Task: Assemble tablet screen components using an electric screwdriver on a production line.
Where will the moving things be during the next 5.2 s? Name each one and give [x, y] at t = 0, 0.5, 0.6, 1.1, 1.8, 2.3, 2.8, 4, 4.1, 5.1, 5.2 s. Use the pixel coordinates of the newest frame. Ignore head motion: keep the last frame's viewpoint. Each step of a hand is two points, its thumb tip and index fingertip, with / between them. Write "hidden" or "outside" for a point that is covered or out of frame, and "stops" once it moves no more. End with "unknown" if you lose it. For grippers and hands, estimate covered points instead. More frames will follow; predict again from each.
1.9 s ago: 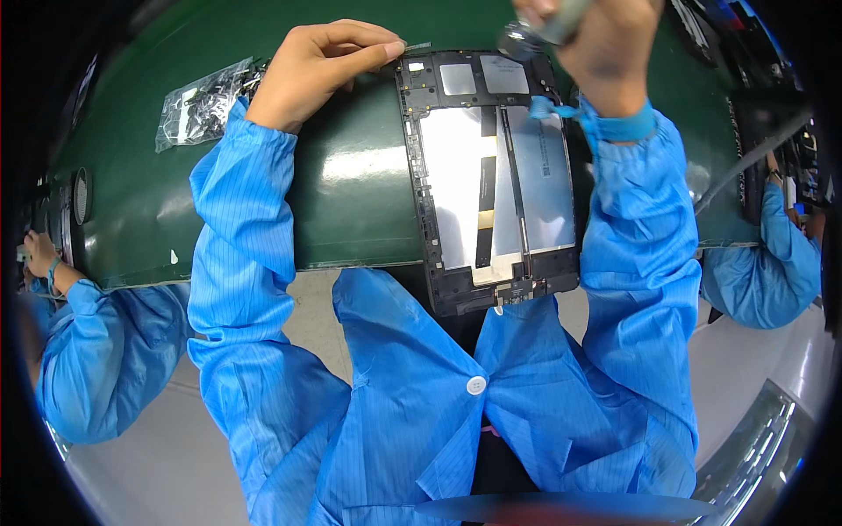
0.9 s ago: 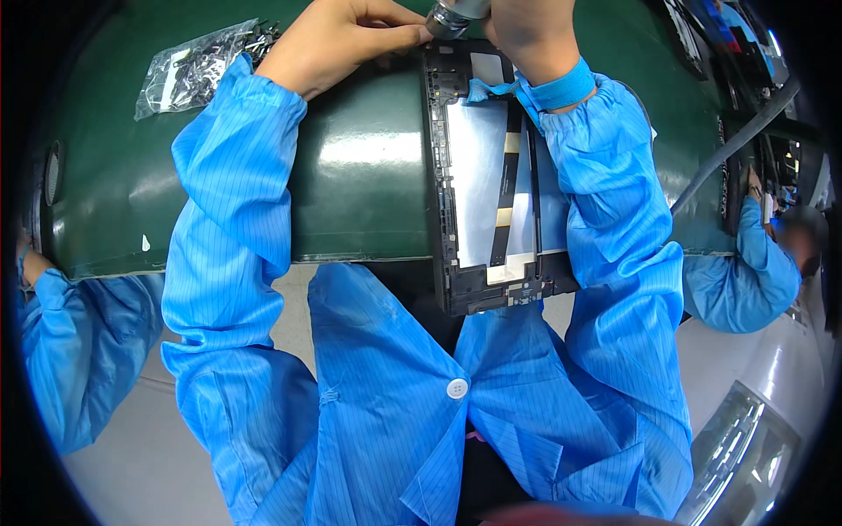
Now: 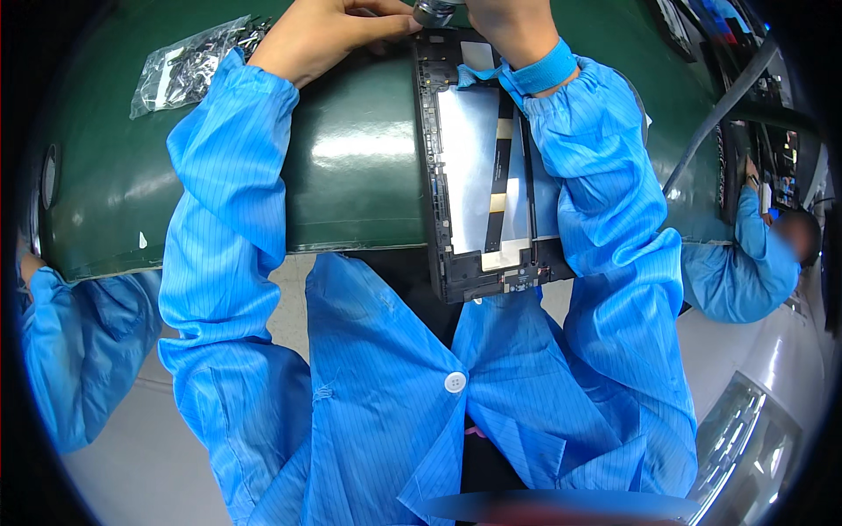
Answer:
electric screwdriver: [438, 8] [427, 5] outside outside [718, 69] [666, 30] [668, 45] [707, 62] stops
tablet screen assembly: [497, 166] [497, 166] [497, 166] [508, 74] outside hidden hidden hidden hidden hidden hidden
tablet screen assembly: hidden hidden hidden hidden [713, 10] outside outside [468, 121] stops
clear plastic bag of small parts: [188, 68] [188, 68] [188, 68] [188, 68] [188, 68] [188, 68] [188, 68] [191, 57] [194, 52] [177, 91] [177, 91]
left hand: [396, 26]/[400, 24] [375, 16]/[377, 10] [374, 10]/[369, 1] [475, 183]/[457, 108] outside outside outside [160, 46]/[151, 56] [156, 41]/[148, 50] [282, 90]/[246, 85] [290, 90]/[265, 84]

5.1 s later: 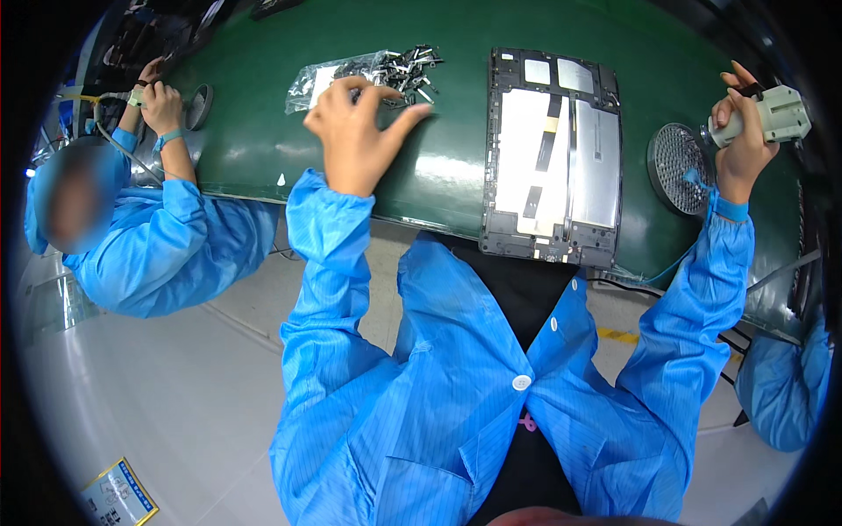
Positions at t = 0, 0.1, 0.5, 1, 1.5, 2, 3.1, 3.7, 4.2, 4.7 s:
electric screwdriver: [771, 116] [770, 116] [765, 109] [718, 127] [705, 156] [700, 155] [698, 149] [636, 76] [538, 45] [525, 59]
small thin metal part: hidden hidden hidden [442, 28] outside [487, 0] [502, 11] [528, 61] hidden hidden
left hand: [414, 107]/[386, 96] [420, 109]/[401, 99] [422, 114]/[402, 101] [425, 41]/[431, 32] [488, 8]/outside [488, 9]/outside [495, 16]/[492, 8] [509, 57]/[516, 53] [513, 72]/[516, 63] [506, 66]/[509, 58]

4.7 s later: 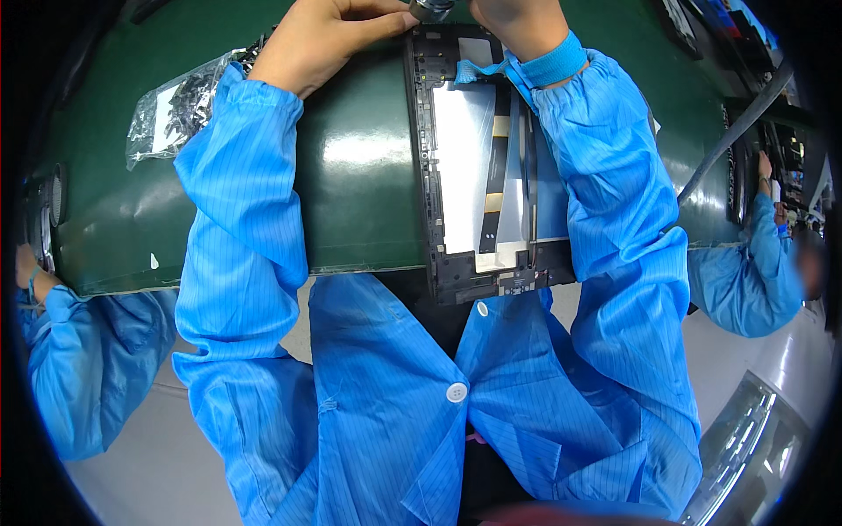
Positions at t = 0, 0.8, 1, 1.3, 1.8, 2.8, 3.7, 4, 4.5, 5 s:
electric screwdriver: [432, 7] [430, 11] [431, 11] [429, 15] outside outside [441, 3] [444, 7] [440, 4] outside

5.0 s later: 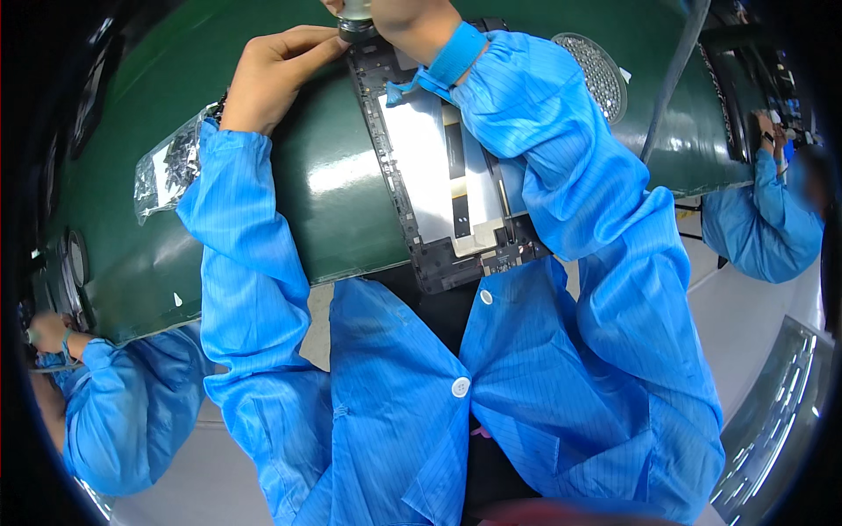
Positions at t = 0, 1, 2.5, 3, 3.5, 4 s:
electric screwdriver: [357, 13] [348, 29] [698, 14] [661, 3] outside outside
tablet screen assembly: [450, 160] [450, 160] outside outside outside hidden
tablet screen assembly: hidden hidden outside outside outside [470, 142]
left hand: [338, 45]/[343, 36] [329, 46]/[335, 36] outside outside outside [289, 102]/[274, 85]

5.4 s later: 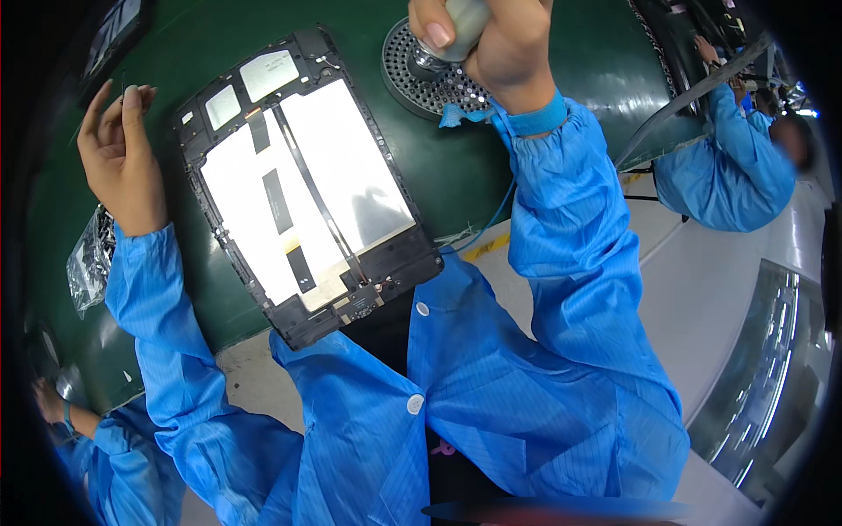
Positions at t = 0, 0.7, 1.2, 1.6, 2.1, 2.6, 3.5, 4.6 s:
electric screwdriver: [455, 26] [433, 34] [425, 40] [429, 39] [434, 35] [440, 19] [457, 8] outside
small thin metal part: [135, 87] [149, 76] [143, 96] [147, 80] [146, 79] [146, 87] [152, 77] [138, 87]

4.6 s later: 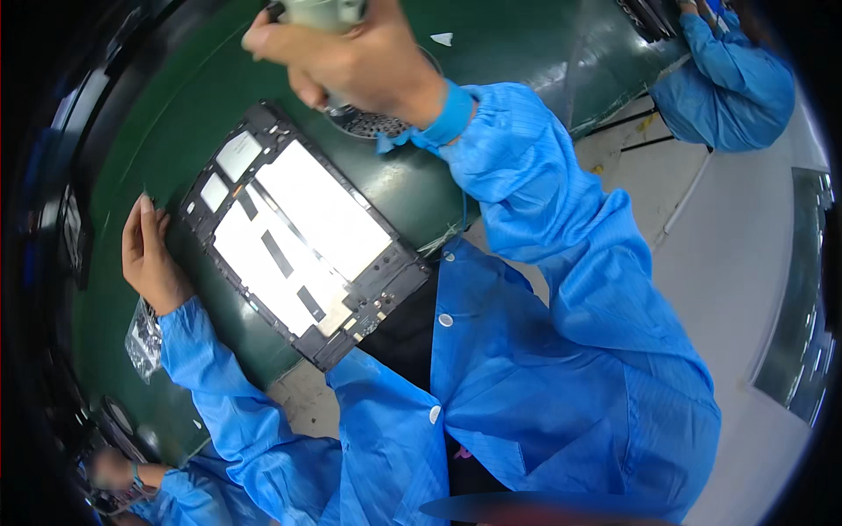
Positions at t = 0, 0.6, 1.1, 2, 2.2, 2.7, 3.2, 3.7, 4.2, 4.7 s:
electric screwdriver: [322, 20] [139, 189] [156, 200] [168, 211] [168, 207] [155, 202] outside outside [346, 29] [299, 55]
tablet screen assembly: [300, 234] [300, 234] [300, 234] [300, 234] [300, 234] [300, 234] [198, 147] [137, 87] [109, 148] [109, 148]
small thin metal part: [145, 189] [200, 180] hidden hidden hidden hidden hidden hidden hidden hidden
left hand: [144, 206]/[143, 196] [191, 198]/[195, 189] [192, 195]/[196, 182] [190, 197]/[194, 187] [192, 191]/[196, 180] [185, 264]/[167, 257] [276, 176]/[224, 166] [161, 110]/[144, 115] [403, 181]/[293, 87] [336, 185]/[266, 76]
right hand: [248, 48]/[260, 56] [74, 178]/[84, 181] [89, 185]/[99, 188] [89, 193]/[108, 199] [90, 191]/[111, 195] [88, 198]/[107, 194] outside outside outside [237, 13]/[233, 29]

